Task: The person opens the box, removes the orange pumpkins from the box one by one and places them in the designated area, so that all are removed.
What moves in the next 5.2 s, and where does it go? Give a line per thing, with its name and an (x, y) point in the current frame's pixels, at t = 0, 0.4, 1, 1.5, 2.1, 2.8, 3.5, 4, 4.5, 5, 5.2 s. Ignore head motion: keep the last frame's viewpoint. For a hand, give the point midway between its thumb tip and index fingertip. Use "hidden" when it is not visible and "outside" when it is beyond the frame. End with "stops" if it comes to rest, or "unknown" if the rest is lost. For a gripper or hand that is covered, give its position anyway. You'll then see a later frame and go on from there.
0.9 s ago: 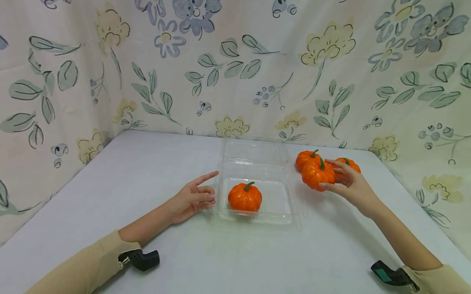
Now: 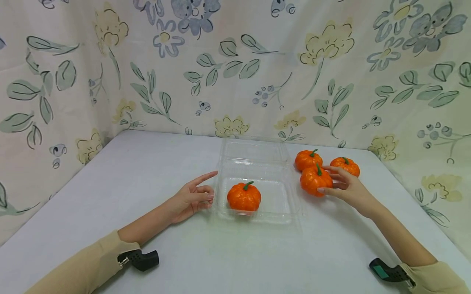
right hand: (322, 178) (322, 180) (322, 184) (321, 184) (321, 184) (324, 183) (329, 176) (330, 171) (322, 170) (305, 169) (299, 169)

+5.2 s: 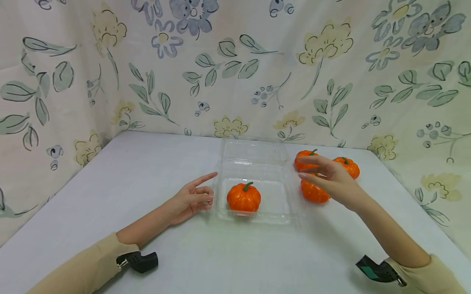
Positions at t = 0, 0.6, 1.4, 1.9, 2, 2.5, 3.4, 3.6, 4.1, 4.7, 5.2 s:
small orange pumpkin: (244, 198) (244, 198) (244, 198) (244, 198) (244, 198) (243, 199) (243, 199) (243, 198) (247, 191) (251, 186) (256, 183)
right hand: (299, 170) (277, 170) (254, 182) (247, 190) (246, 191) (245, 194) (244, 195) (244, 194) (249, 187) (254, 182) (259, 178)

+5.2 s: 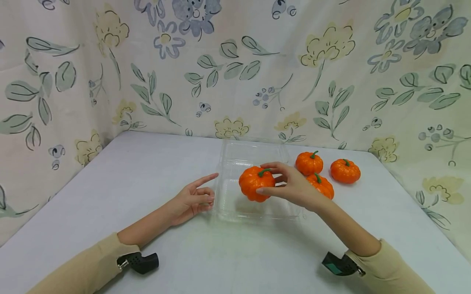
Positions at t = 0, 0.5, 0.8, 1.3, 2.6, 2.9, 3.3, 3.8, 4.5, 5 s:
small orange pumpkin: (257, 184) (262, 182) (265, 182) (273, 182) (305, 180) (314, 179) (330, 177) (345, 173) (358, 170) (363, 172)
right hand: (260, 179) (265, 177) (268, 177) (275, 177) (310, 176) (319, 175) (334, 173) (350, 169) (369, 166) (373, 167)

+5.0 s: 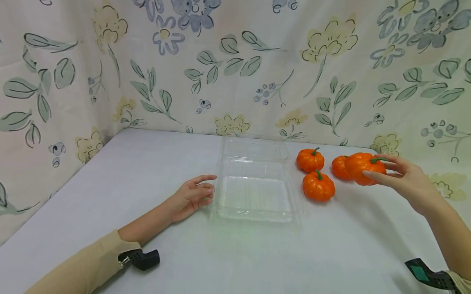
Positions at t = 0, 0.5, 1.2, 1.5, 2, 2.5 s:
small orange pumpkin: (365, 169) (364, 175) (361, 185) (359, 188) (357, 193) hidden
right hand: (375, 164) (372, 170) (366, 180) (364, 184) (362, 189) unknown

